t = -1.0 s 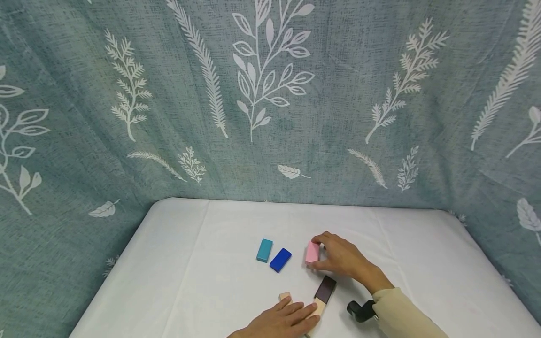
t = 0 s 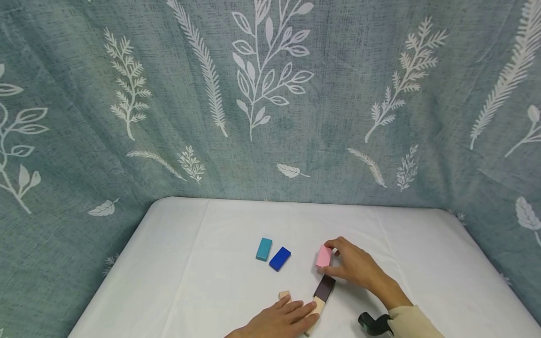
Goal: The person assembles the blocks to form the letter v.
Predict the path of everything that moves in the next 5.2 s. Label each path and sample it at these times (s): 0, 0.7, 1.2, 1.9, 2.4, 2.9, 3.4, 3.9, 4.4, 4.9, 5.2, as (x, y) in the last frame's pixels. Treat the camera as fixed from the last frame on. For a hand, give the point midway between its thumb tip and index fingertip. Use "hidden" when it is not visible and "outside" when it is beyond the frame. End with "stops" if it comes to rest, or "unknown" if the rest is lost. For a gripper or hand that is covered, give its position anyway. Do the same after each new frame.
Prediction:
pink block: (324, 256) (333, 260) (335, 263) stops
right hand: (326, 254) (334, 258) stops

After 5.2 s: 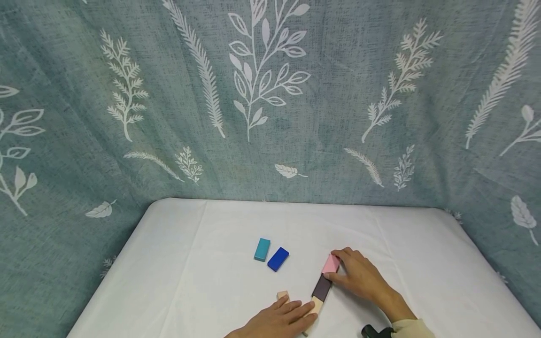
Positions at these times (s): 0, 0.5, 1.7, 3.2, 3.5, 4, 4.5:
left hand: (315, 325) (315, 325) (298, 294) (277, 266) (274, 263) (273, 261) unknown
right hand: (332, 261) (332, 259) (322, 268) (306, 283) unknown

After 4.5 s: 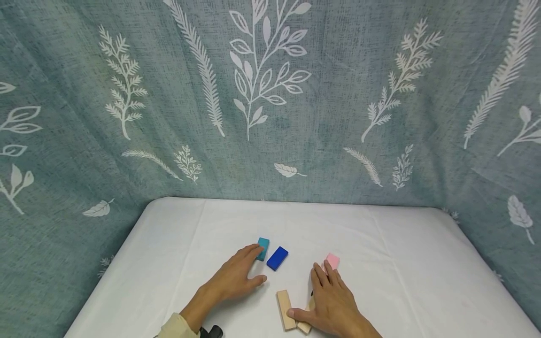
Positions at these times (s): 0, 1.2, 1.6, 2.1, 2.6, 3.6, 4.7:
teal block: (263, 247) (261, 249) (262, 248) (261, 249) (261, 250) (262, 259) (263, 262)

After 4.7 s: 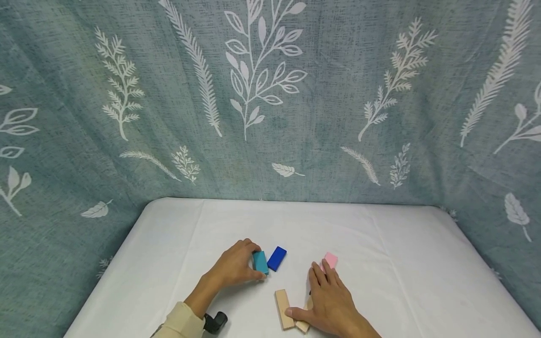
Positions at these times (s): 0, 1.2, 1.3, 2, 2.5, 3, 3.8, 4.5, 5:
teal block: (260, 262) (274, 275) stops
left hand: (270, 261) (285, 273) stops

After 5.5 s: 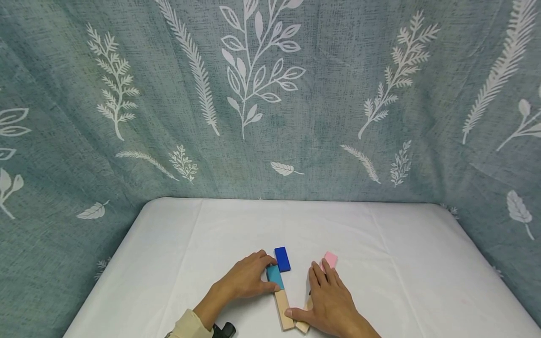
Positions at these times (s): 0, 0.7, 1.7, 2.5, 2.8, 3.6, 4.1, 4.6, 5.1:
left hand: (284, 272) (286, 261) (292, 252) (294, 250) (293, 251) (293, 254) (294, 253) (290, 250) (284, 249)

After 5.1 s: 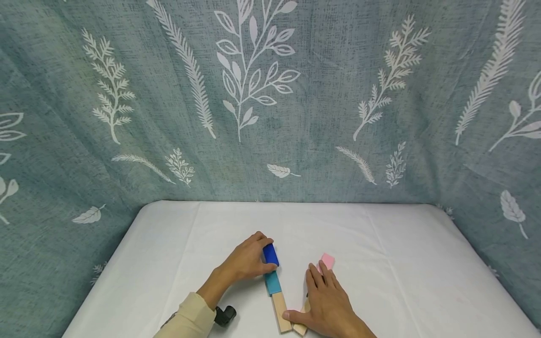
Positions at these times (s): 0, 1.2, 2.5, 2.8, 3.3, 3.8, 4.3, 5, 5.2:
left hand: (281, 251) (277, 250) (275, 250) (278, 251) (280, 260) (280, 261) (281, 262) (282, 278) (282, 281)

